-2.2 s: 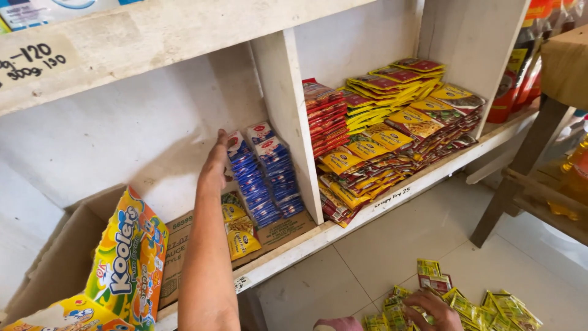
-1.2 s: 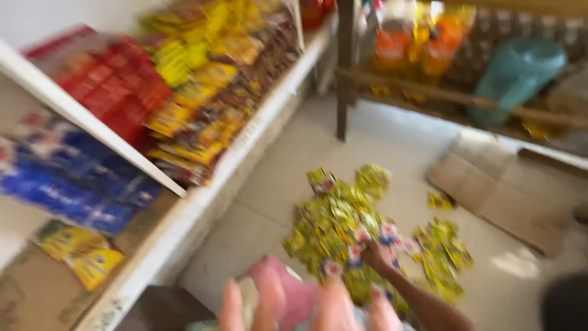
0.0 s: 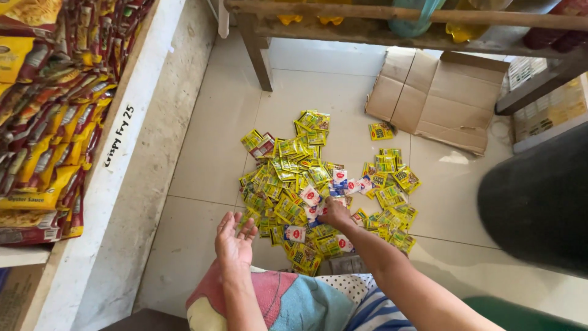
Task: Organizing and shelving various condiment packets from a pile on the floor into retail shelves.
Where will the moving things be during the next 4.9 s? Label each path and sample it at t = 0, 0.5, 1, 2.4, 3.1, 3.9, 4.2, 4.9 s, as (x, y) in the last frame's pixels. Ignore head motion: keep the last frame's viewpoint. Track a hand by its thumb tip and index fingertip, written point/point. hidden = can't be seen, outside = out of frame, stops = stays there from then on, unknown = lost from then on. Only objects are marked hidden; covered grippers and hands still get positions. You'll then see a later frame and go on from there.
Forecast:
white and blue Ajinomoto sachet strip: (331, 206) (320, 198) (262, 222) (251, 211) (230, 275) outside outside outside
white and blue Ajinomoto sachet strip: (311, 214) (311, 214) (311, 214) (300, 192) (180, 248) (134, 324) (159, 326) (159, 317)
left hand: (231, 217)/(229, 213) (261, 209)/(263, 206) (258, 216)/(256, 207) (250, 217)/(232, 199) (234, 275)/(196, 246) outside outside outside
right hand: (320, 217)/(329, 199) (321, 193)/(317, 190) (308, 196)/(302, 192) (307, 191)/(295, 179) (188, 243)/(192, 243) (133, 321)/(135, 307) outside/(153, 321) outside/(142, 316)

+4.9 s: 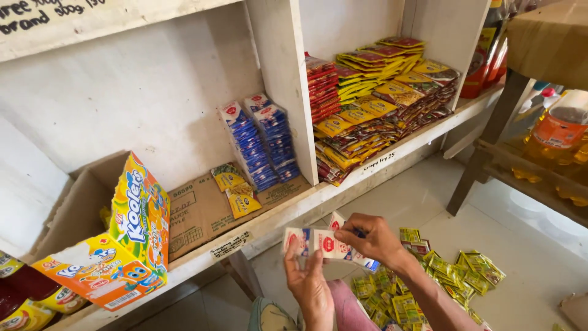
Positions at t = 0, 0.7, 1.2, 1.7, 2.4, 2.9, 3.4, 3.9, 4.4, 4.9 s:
white and blue Ajinomoto sachet strip: (314, 243) (292, 227) (224, 210) (202, 131) (223, 108) (223, 114) (229, 121) (229, 118) (232, 121) (225, 120)
white and blue Ajinomoto sachet strip: (355, 243) (345, 248) (350, 250) (361, 246) (362, 230) (352, 233) (350, 237) (353, 236) (347, 234) (334, 215)
left hand: (318, 252)/(299, 237) (299, 242)/(273, 223) (229, 227)/(213, 199) (203, 137)/(187, 121) (224, 115)/(221, 106) (229, 119)/(229, 121) (239, 123)/(238, 121) (231, 107)/(229, 111) (244, 123)/(240, 126) (202, 100)/(202, 100)
right hand: (337, 235)/(343, 237) (335, 242)/(335, 244) (342, 244)/(339, 243) (360, 240)/(352, 233) (373, 240)/(365, 230) (362, 241)/(357, 233) (362, 246)/(354, 235) (364, 241)/(354, 231) (358, 243)/(348, 230) (342, 219)/(330, 193)

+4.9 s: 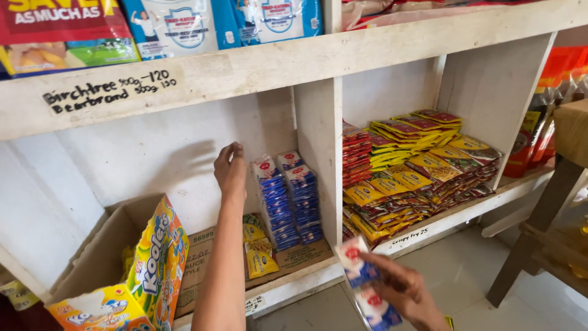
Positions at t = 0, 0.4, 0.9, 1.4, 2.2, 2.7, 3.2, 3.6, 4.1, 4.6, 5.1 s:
white and blue Ajinomoto sachet strip: (367, 283) (305, 208) (263, 146) (264, 157) (269, 166) (269, 166) (280, 160) hidden hidden hidden hidden
left hand: (247, 149)/(246, 148) (291, 204)/(290, 180) (256, 153)/(251, 132) (256, 153)/(257, 150) (251, 151)/(258, 152) (271, 163)/(262, 153) (266, 185)/(246, 170) (367, 278)/(337, 240) (406, 327)/(383, 298) (404, 327)/(386, 305) outside/(396, 310)
right hand: (375, 289)/(363, 257) (316, 210)/(306, 181) (301, 179)/(285, 158) (285, 163)/(278, 156) (305, 193)/(286, 167) (341, 252)/(331, 238) outside outside outside outside outside

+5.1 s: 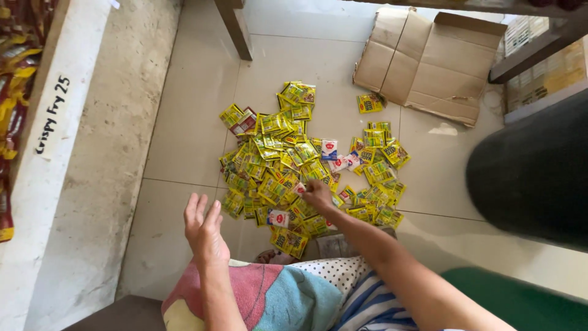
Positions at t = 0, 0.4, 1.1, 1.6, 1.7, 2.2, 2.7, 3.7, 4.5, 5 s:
white and blue Ajinomoto sachet strip: (302, 190) (331, 224) (328, 224) (317, 195) (305, 203) (242, 211) (241, 209) (241, 212) (235, 213) (235, 213)
white and blue Ajinomoto sachet strip: (345, 162) (345, 162) (345, 162) (345, 162) (345, 162) (339, 178) (341, 179) (306, 192) stops
white and blue Ajinomoto sachet strip: (329, 149) (329, 149) (329, 149) (329, 149) (329, 149) (329, 149) (329, 149) (332, 151) (357, 174) (357, 180)
yellow seasoning sachet strip: hidden hidden hidden hidden hidden (368, 157) (368, 157) (368, 157) (368, 157) (344, 153)
left hand: (217, 205)/(195, 194) (218, 206)/(199, 193) (223, 204)/(208, 190) (257, 209)/(248, 196) (274, 213)/(262, 201) (236, 206)/(241, 200) (228, 205)/(235, 198) (236, 210)/(239, 198) (228, 209)/(231, 200) (230, 209)/(231, 200)
right hand: (300, 191)/(309, 191) (335, 181)/(342, 157) (331, 224)/(334, 214) (318, 199)/(317, 197) (307, 201)/(305, 198) (339, 176)/(338, 166) (339, 182)/(337, 179) (336, 167)/(328, 147) (355, 177)/(355, 171) (358, 203)/(359, 177)

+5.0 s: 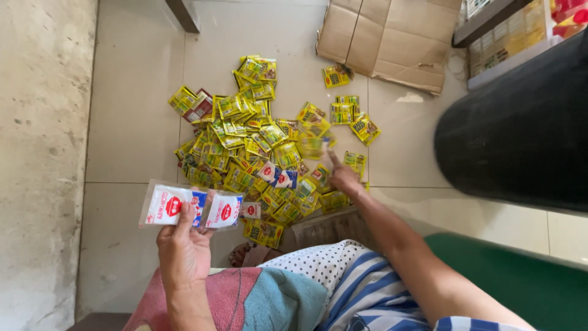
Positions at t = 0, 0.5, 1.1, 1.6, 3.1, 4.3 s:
white and blue Ajinomoto sachet strip: (193, 207) (190, 204) (188, 208) (184, 208) (172, 206) (117, 238)
white and blue Ajinomoto sachet strip: (329, 154) (328, 149) (324, 148) (285, 174) (270, 166) (194, 191)
yellow seasoning sachet strip: (313, 127) (310, 113) stops
left hand: (184, 204)/(186, 192) (182, 203)/(185, 189) (177, 206)/(182, 193) (172, 208)/(179, 195) (156, 209)/(161, 196) (109, 244)/(136, 229)
right hand: (331, 178)/(331, 151) (331, 160)/(332, 150) (317, 148)/(324, 147) (283, 180)/(283, 168) (267, 200)/(257, 183) (204, 182)/(194, 178)

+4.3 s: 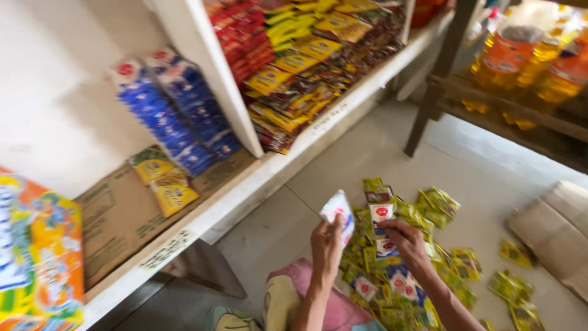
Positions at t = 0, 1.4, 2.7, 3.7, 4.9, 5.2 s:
white and blue Ajinomoto sachet strip: (338, 217) (232, 230) (179, 234) (101, 79) (97, 92) (97, 92)
white and blue Ajinomoto sachet strip: (384, 230) (304, 252) (232, 246) (237, 105) (233, 184) (188, 161)
left hand: (337, 216)/(344, 221) (234, 219)/(194, 201) (224, 229)/(186, 206) (114, 66)/(114, 61) (69, 53)/(74, 50) (111, 186)/(102, 171)
right hand: (388, 231)/(382, 225) (279, 236)/(284, 237) (248, 236)/(233, 227) (173, 110)/(170, 89) (222, 167)/(208, 169) (183, 141)/(173, 132)

